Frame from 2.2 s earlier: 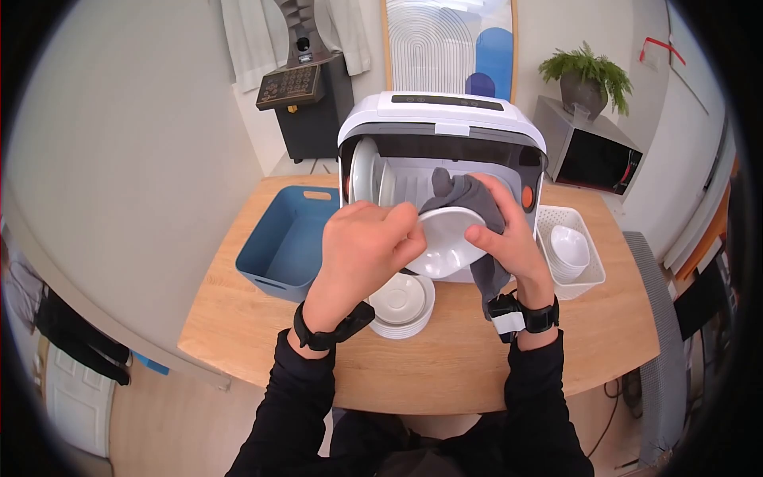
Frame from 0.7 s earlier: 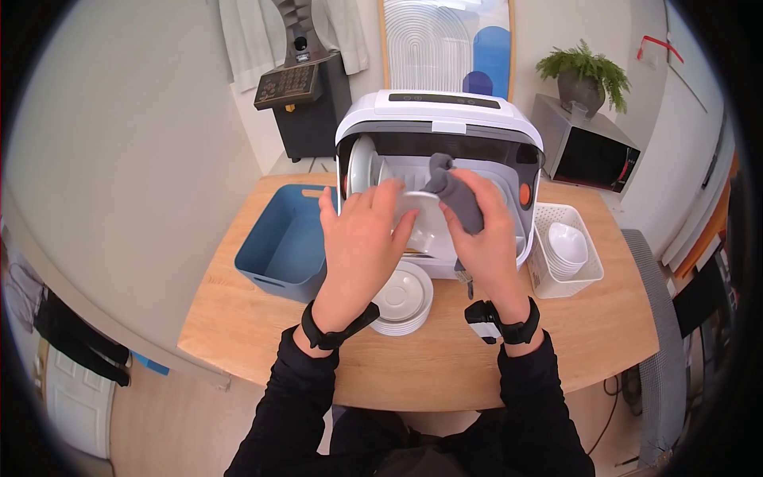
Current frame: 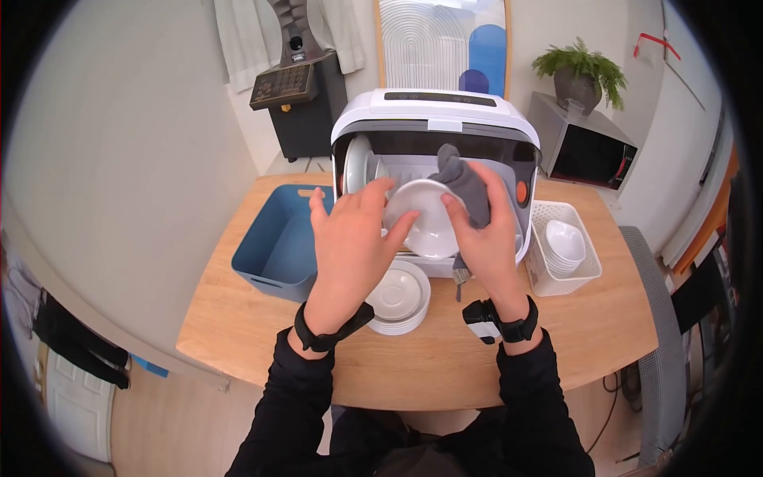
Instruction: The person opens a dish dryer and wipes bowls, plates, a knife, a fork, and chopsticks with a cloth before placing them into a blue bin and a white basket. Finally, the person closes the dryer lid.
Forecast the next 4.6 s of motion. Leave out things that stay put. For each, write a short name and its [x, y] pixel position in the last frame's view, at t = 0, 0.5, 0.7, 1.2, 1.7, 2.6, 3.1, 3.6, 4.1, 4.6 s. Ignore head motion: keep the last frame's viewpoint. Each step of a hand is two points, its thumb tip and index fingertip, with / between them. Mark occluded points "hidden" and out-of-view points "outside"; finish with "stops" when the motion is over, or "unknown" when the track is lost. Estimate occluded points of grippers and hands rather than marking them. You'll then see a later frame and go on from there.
gray cloth: [465, 188] [433, 216] [437, 218] [446, 224] [446, 225] [479, 193] [428, 224] [481, 216] [613, 252] [617, 264]
small white bowl: [424, 218] [416, 238] [423, 241] [435, 242] [411, 234] [408, 199] [410, 200] [478, 260] [562, 221] [568, 237]
left hand: [402, 211]/[388, 201] [391, 214]/[391, 208] [392, 208]/[398, 205] [396, 207]/[410, 200] [377, 201]/[396, 185] [374, 200]/[370, 184] [387, 211]/[384, 195] [441, 240]/[439, 224] [540, 205]/[531, 200] [552, 221]/[543, 216]
right hand: [446, 201]/[461, 166] [414, 242]/[419, 190] [442, 210]/[422, 180] [444, 192]/[421, 188] [441, 211]/[433, 193] [477, 192]/[488, 173] [421, 247]/[410, 224] [483, 244]/[479, 225] [615, 262]/[615, 242] [619, 271]/[620, 255]

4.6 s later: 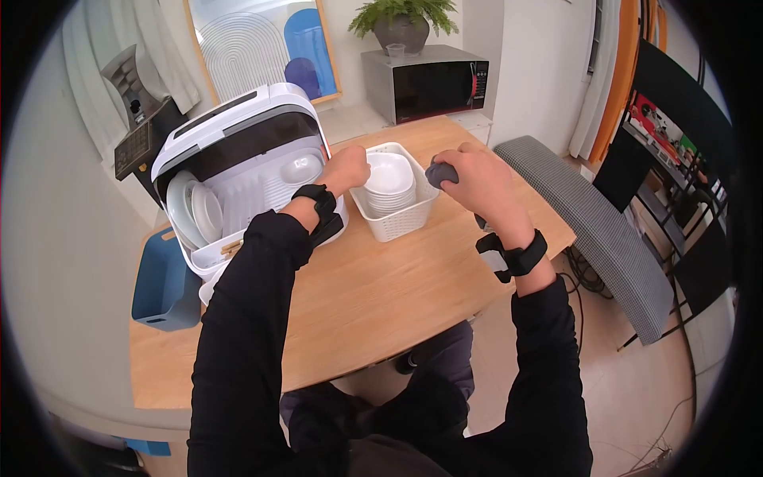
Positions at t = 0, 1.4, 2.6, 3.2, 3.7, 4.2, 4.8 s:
gray cloth: [441, 175] [325, 209] [259, 181] [211, 229] [215, 205] [221, 226] [211, 198]
small white bowl: [300, 167] [300, 170] [224, 214] [195, 209] [210, 198] [208, 200] [211, 221]
left hand: [364, 166]/[358, 165] [275, 175]/[273, 183] [200, 214]/[192, 226] [179, 221]/[174, 231] [190, 217]/[184, 227] [191, 219]/[184, 232] [191, 229]/[182, 234]
right hand: [449, 181]/[442, 165] [326, 219]/[320, 204] [252, 187]/[257, 165] [206, 242]/[194, 222] [221, 215]/[208, 199] [218, 237]/[208, 222] [211, 204]/[196, 188]

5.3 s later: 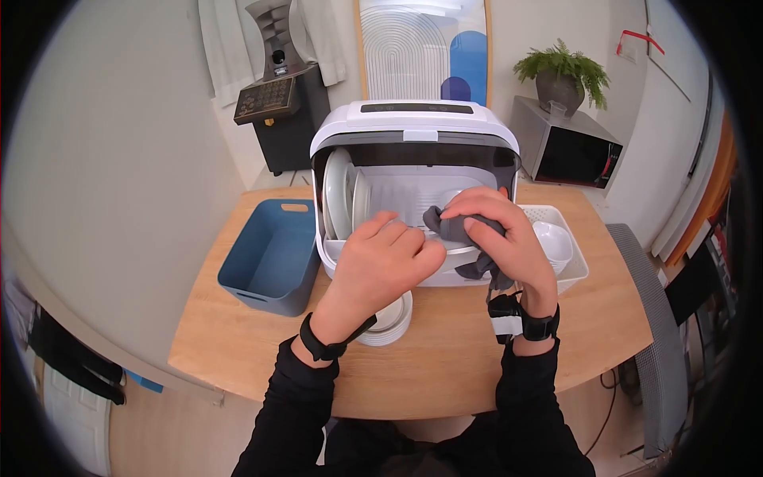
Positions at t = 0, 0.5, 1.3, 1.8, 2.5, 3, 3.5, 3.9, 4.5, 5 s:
gray cloth: [469, 236] [449, 280] [450, 193] [424, 210] [466, 228] [443, 265] [465, 214] [467, 243] [518, 234] [575, 270]
small white bowl: [446, 248] [451, 230] [417, 200] [387, 188] [446, 201] [435, 175] [422, 190] [445, 224] [495, 254] [567, 227]
left hand: [418, 248]/[417, 256] [405, 223]/[398, 234] [379, 190]/[392, 203] [385, 199]/[386, 192] [424, 245]/[430, 229] [415, 222]/[424, 205] [386, 215]/[403, 206] [424, 245]/[436, 240] [455, 266]/[472, 263] [552, 232]/[554, 231]
right hand: [467, 227]/[450, 216] [466, 185]/[425, 201] [448, 216]/[449, 166] [419, 237]/[416, 179] [482, 176]/[460, 161] [457, 189]/[428, 186] [479, 172]/[475, 158] [468, 246]/[460, 238] [523, 240]/[518, 230] [577, 279]/[576, 266]

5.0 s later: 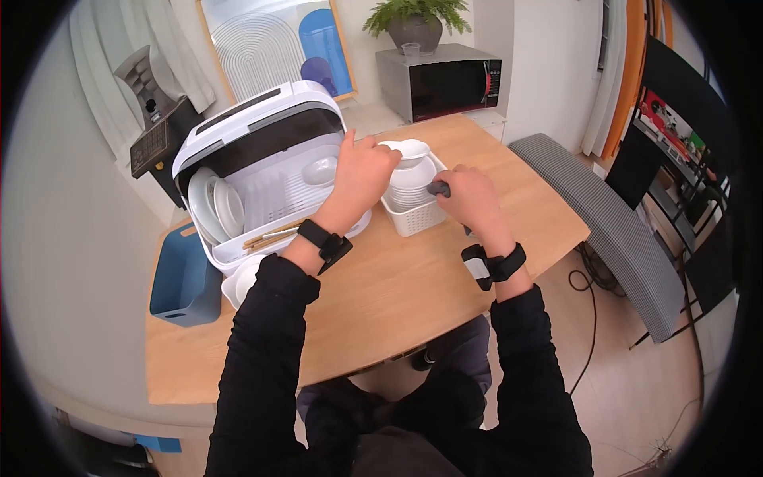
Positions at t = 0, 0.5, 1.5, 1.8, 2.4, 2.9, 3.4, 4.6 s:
gray cloth: [439, 188] [438, 192] [404, 159] [400, 184] [360, 171] [244, 179] [249, 183] [251, 227]
small white bowl: [404, 151] [414, 166] [403, 169] stops
small white bowl: [321, 171] [321, 171] [321, 171] [321, 171] [304, 168] [244, 197] [235, 179] [235, 213]
left hand: [386, 162]/[389, 160] [400, 179]/[403, 181] [295, 175]/[296, 175] [297, 169]/[293, 167] [283, 160]/[283, 156] [231, 188]/[230, 189] [224, 190]/[220, 188] [226, 232]/[221, 229]
right hand: [444, 196]/[438, 185] [442, 200]/[438, 188] [405, 161]/[396, 144] [395, 175]/[384, 162] [349, 163]/[344, 149] [245, 196]/[240, 178] [251, 192]/[246, 172] [253, 238]/[243, 221]

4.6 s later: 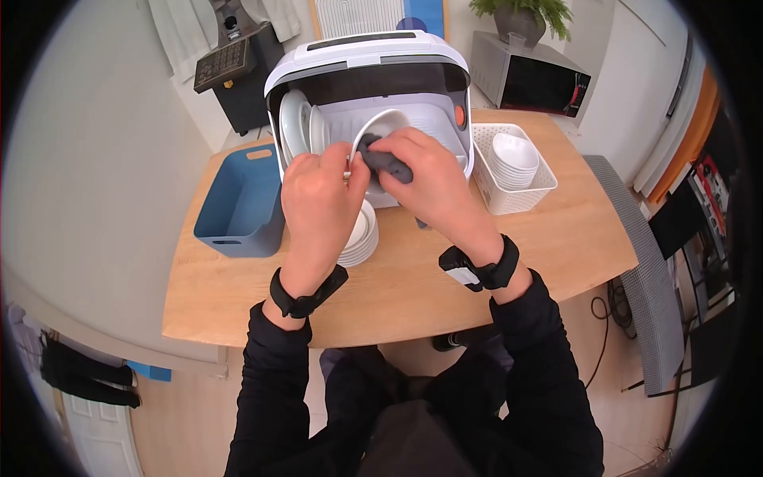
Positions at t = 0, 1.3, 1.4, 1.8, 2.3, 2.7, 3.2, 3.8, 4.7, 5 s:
gray cloth: [385, 162] [428, 213] [428, 214] [423, 173] [420, 160] [439, 180] [435, 172] [419, 244] [496, 192] [558, 195]
small white bowl: [379, 141] [393, 191] [389, 187] [382, 187] [388, 161] [404, 163] [409, 175] [417, 174] [436, 172] [497, 140]
left hand: [355, 160]/[351, 154] [354, 186]/[363, 183] [350, 177]/[358, 173] [355, 166]/[356, 161] [366, 167]/[364, 145] [368, 175]/[369, 157] [370, 181]/[380, 165] [385, 169]/[374, 165] [402, 159]/[394, 154] [474, 135]/[468, 137]
right hand: [384, 174]/[377, 153] [407, 150]/[397, 153] [414, 153]/[404, 153] [403, 179]/[408, 141] [417, 175]/[412, 139] [425, 176]/[430, 139] [432, 178]/[427, 141] [446, 138]/[403, 152] [486, 161]/[483, 153] [551, 168]/[551, 170]

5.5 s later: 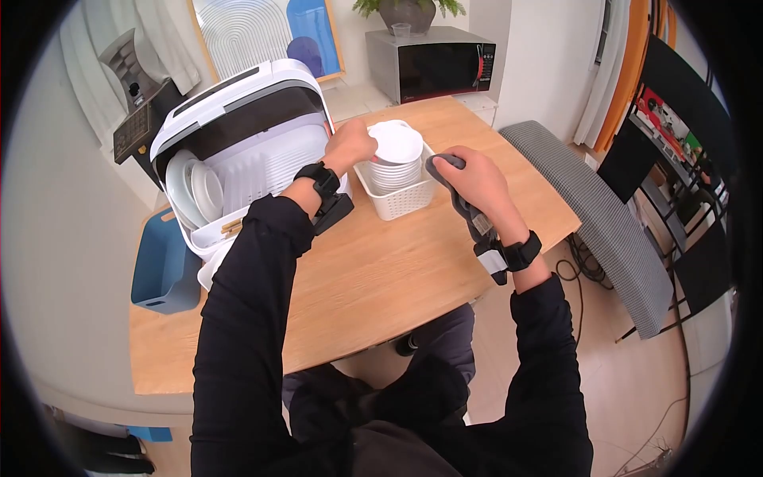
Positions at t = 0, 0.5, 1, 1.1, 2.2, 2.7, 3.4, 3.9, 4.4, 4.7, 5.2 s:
gray cloth: [459, 185] [448, 186] [329, 207] [318, 204] [298, 200] [306, 227] [275, 217] [239, 195] [201, 179] [218, 181] [204, 190]
white saucer: [206, 191] [206, 191] [206, 191] [200, 200] [201, 186] [253, 198] [233, 198] [205, 221] [190, 218] [191, 216] [184, 218]
left hand: [367, 141]/[360, 147] [366, 151]/[363, 157] [206, 172]/[205, 174] [193, 179]/[192, 182] [202, 221]/[198, 218] [226, 243]/[227, 224] [206, 195]/[208, 193] [183, 204]/[182, 197] [174, 204]/[174, 197] [177, 201]/[175, 196] [168, 207]/[166, 196]
right hand: [440, 162]/[444, 161] [429, 160]/[436, 160] [299, 191]/[313, 185] [289, 190]/[303, 184] [288, 143]/[294, 160] [283, 181]/[292, 164] [246, 180]/[254, 155] [207, 205]/[212, 181] [211, 192]/[195, 164] [224, 199]/[206, 166] [201, 204]/[185, 173]

